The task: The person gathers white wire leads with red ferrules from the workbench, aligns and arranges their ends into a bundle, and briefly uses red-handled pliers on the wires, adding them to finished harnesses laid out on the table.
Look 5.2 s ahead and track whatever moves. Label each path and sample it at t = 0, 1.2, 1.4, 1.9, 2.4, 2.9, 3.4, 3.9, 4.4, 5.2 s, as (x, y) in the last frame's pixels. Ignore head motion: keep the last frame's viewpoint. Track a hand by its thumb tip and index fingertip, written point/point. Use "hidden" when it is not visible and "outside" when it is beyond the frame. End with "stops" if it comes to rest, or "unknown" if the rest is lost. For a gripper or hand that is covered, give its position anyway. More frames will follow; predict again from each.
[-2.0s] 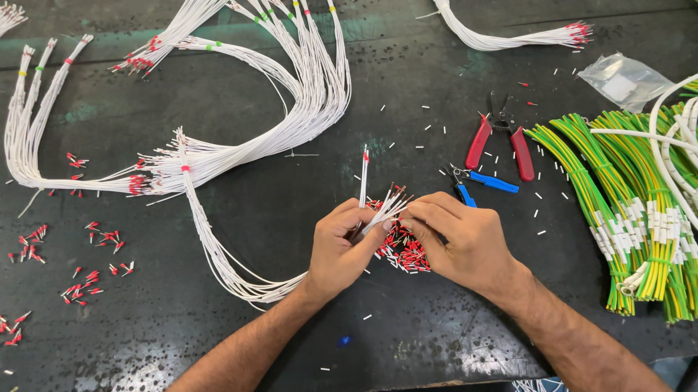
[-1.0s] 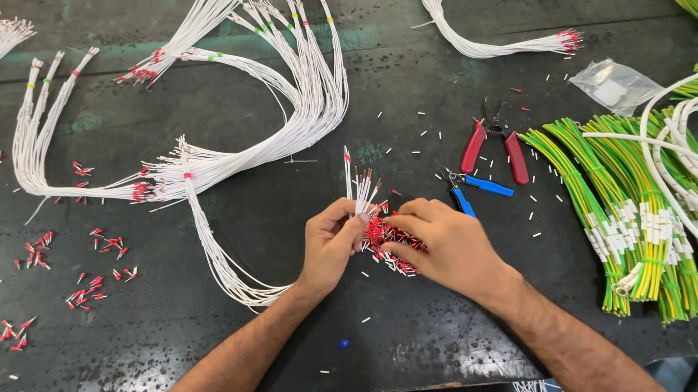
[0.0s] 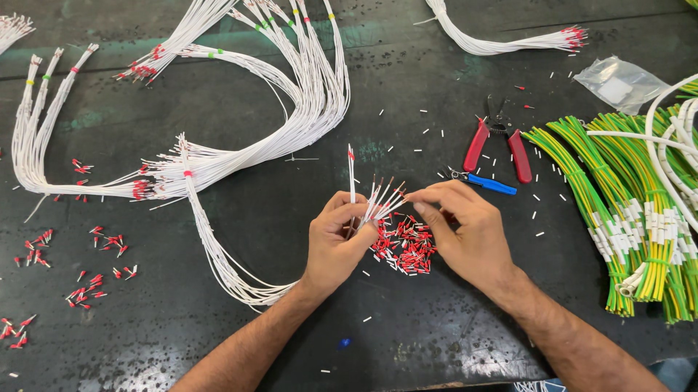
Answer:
small red ferrule: hidden (416, 197) (414, 198) (402, 194) hidden hidden hidden hidden hidden hidden
small red ferrule: hidden hidden hidden hidden hidden hidden (426, 201) (420, 204) (402, 193) hidden
right hand: (419, 206)/(412, 193) (429, 198)/(427, 192) (426, 201)/(424, 194) (404, 229)/(408, 210) (401, 236)/(405, 224) (419, 214)/(413, 192) (433, 202)/(428, 193) (431, 206)/(426, 196) (410, 224)/(401, 211) (418, 219)/(426, 213)

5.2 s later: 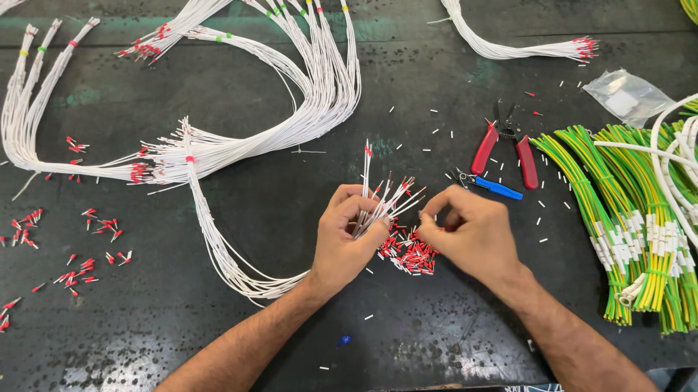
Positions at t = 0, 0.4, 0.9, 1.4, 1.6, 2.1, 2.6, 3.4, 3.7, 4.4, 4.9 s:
small red ferrule: hidden (432, 195) (433, 195) (422, 197) (422, 199) (422, 203) (418, 200) (417, 198) (416, 198) (419, 196) (414, 190)
small red ferrule: hidden hidden hidden hidden hidden hidden hidden (431, 202) (430, 205) (430, 208) (417, 212)
right hand: (424, 218)/(432, 213) (442, 201)/(440, 190) (448, 197)/(443, 189) (437, 199)/(436, 168) (422, 214)/(407, 183) (436, 227)/(421, 210) (427, 215)/(430, 203) (443, 203)/(436, 192) (442, 205)/(436, 195) (440, 211)/(436, 197) (427, 216)/(428, 206)

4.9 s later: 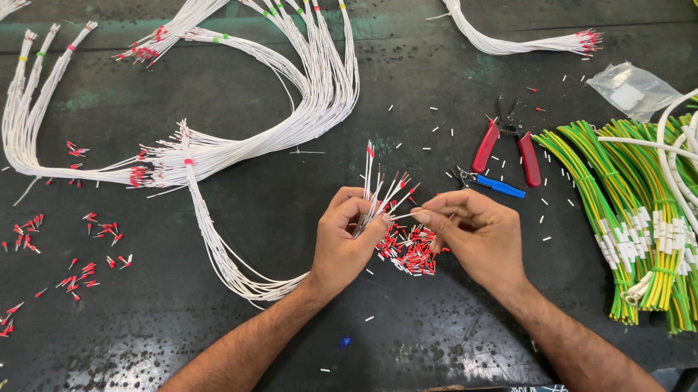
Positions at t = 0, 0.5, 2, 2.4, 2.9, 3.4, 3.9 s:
small red ferrule: (417, 211) (410, 193) hidden hidden hidden hidden hidden
right hand: (426, 215)/(427, 205) (428, 207)/(413, 192) (441, 189)/(436, 178) (447, 191)/(441, 182) (447, 192)/(442, 183) (431, 201)/(429, 195) (407, 239)/(398, 224)

